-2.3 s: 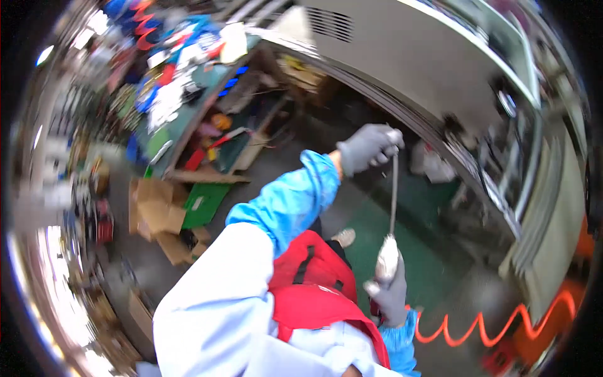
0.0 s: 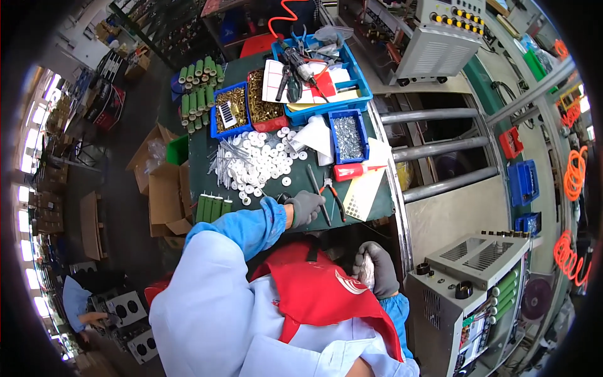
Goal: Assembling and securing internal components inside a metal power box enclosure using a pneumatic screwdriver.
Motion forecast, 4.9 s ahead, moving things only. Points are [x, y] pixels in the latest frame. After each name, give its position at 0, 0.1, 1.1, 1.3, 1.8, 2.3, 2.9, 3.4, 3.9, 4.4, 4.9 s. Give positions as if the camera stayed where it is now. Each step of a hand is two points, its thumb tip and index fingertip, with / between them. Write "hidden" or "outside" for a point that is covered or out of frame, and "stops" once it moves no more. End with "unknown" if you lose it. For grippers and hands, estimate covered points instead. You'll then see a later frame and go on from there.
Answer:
tape-wrapped pneumatic screwdriver with orange hose: [367, 271] [370, 265] [370, 245] [371, 247] [366, 244] [368, 245] [366, 247] [365, 250] [365, 246] [366, 241] [367, 236]
stack of yellow sticker sheets: [325, 99] [325, 99] [325, 99] [325, 99] [325, 99] [341, 103] [342, 105] [333, 102] [319, 95] [319, 95] [311, 77]
black and silver power drill: [298, 64] [298, 64] [292, 55] [292, 45] [298, 39] stops
left hand: [324, 196]/[321, 203] [321, 174]/[320, 178] [304, 92]/[307, 92] [292, 77]/[297, 77] [334, 97]/[338, 94] [342, 104]/[344, 100] [361, 102]/[351, 106] [346, 110]/[342, 107] [331, 90]/[327, 84] [329, 93]/[330, 85] [328, 64]/[331, 60]
right hand: [372, 246]/[363, 252] [377, 238]/[367, 245] [376, 220]/[367, 226] [378, 223]/[369, 227] [371, 219]/[362, 223] [373, 221]/[365, 225] [373, 222]/[364, 228] [371, 226]/[362, 230] [371, 224]/[362, 229] [370, 220]/[362, 225] [369, 215]/[361, 221]

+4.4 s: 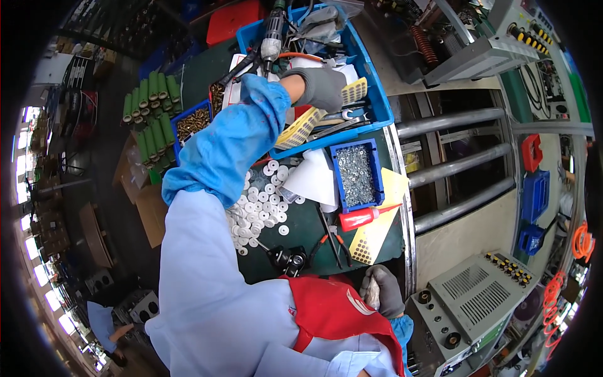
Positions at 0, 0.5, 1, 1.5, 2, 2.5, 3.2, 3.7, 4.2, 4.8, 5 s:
tape-wrapped pneumatic screwdriver with orange hose: [372, 294] [373, 290] [372, 287] [372, 285] stops
stack of yellow sticker sheets: [316, 113] [302, 97] [336, 60] [305, 75] stops
left hand: [330, 111]/[329, 90] [329, 78]/[333, 61] [316, 74]/[313, 66] [320, 153]/[318, 145] [300, 139]/[301, 124] [315, 118]/[316, 105] [306, 118]/[309, 112] [306, 135]/[306, 138] [301, 140]/[308, 131] [310, 135]/[321, 128] [326, 132]/[331, 126]
right hand: [378, 271]/[369, 274] [377, 265]/[369, 269] [375, 261]/[367, 267] stops

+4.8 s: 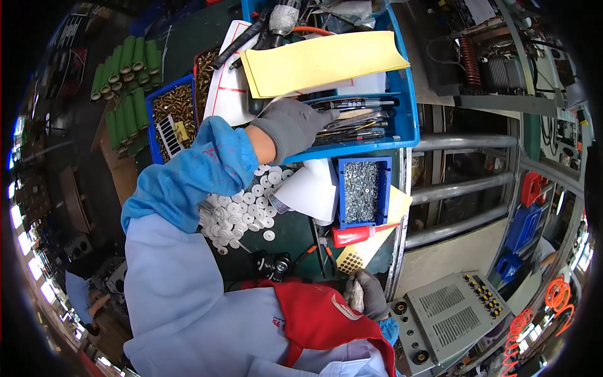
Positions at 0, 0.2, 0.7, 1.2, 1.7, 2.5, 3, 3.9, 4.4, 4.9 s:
left hand: [313, 134]/[327, 125] [335, 135]/[340, 127] [342, 129]/[339, 120] [361, 140]/[355, 129] [352, 132]/[354, 127] [330, 142]/[323, 140] [343, 135]/[352, 133] [374, 134]/[371, 132] [351, 139]/[343, 141] [344, 127]/[343, 128]

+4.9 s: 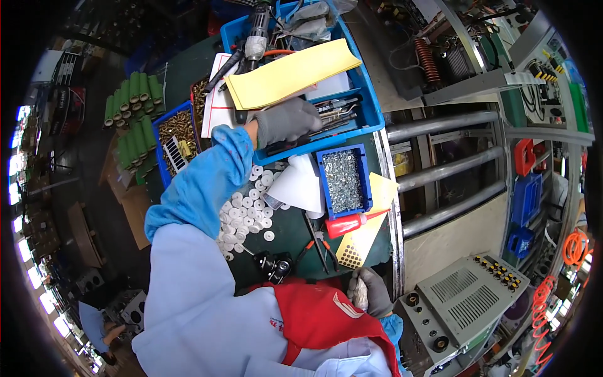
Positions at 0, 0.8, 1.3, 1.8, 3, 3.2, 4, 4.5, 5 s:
tape-wrapped pneumatic screwdriver with orange hose: [361, 295] [375, 318] [369, 357] [357, 354] [352, 370] [359, 367] [369, 366] stops
black twist drill bit: hidden [394, 225] [414, 337] [397, 330] [384, 364] [389, 361] [397, 358] stops
left hand: [319, 126]/[319, 128] [404, 209]/[397, 221] [422, 336]/[415, 332] [395, 340]/[390, 334] [360, 367]/[357, 362] [367, 365]/[363, 360] [381, 366]/[375, 361] [377, 363]/[371, 356] [379, 365]/[371, 363]
right hand: [364, 271]/[355, 275] [395, 295]/[380, 289] [380, 345]/[377, 336] [378, 341]/[371, 334] [353, 375]/[362, 367] [360, 371]/[368, 363] [370, 366]/[380, 359] [371, 366]/[372, 360] [371, 366]/[377, 358]

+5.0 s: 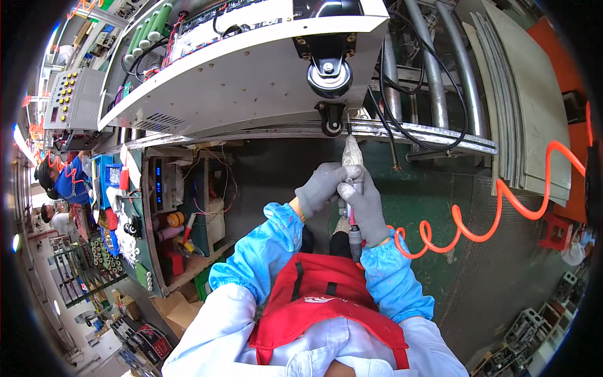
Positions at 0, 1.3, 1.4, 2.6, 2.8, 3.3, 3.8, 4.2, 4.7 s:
tape-wrapped pneumatic screwdriver with orange hose: [353, 191] [351, 181] [352, 181] [352, 189] [353, 189] [355, 201] [334, 263] [231, 275] [154, 261]
black twist drill bit: [349, 124] [346, 117] [346, 117] [347, 124] [348, 123] [345, 131] [292, 193] [181, 224] [126, 233]
left hand: [355, 169]/[351, 184] [344, 158]/[345, 173] [340, 160]/[341, 175] [347, 199]/[345, 204] [348, 200]/[347, 206] [345, 205]/[345, 213] [289, 203]/[301, 199] [177, 237]/[193, 231] [126, 243]/[134, 237]
right hand: [341, 188]/[348, 168] [339, 177]/[345, 162] [339, 177]/[345, 162] [345, 178]/[346, 176] [345, 179]/[347, 176] [345, 197]/[348, 189] [334, 243]/[320, 240] [202, 244]/[209, 241] [137, 243]/[146, 247]

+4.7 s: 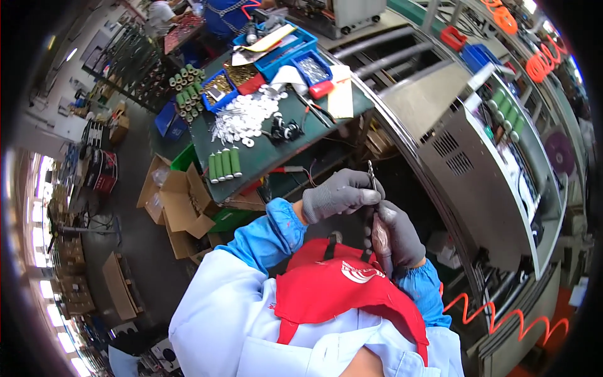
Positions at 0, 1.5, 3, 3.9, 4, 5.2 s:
tape-wrapped pneumatic screwdriver with orange hose: [381, 240] [369, 154] [372, 143] [389, 129] [387, 140] [387, 125]
long steel screwdriver bit: hidden [312, 116] [369, 60] [414, 56] [411, 73] [404, 53]
left hand: [376, 195]/[380, 198] [324, 118]/[318, 127] [373, 71]/[377, 87] [412, 80]/[408, 89] [409, 95]/[404, 102] [364, 142]/[366, 145]
right hand: [384, 210]/[369, 212] [376, 128]/[366, 135] [376, 124]/[370, 119] [412, 96]/[391, 98] [412, 111]/[389, 110] [413, 125]/[380, 112]

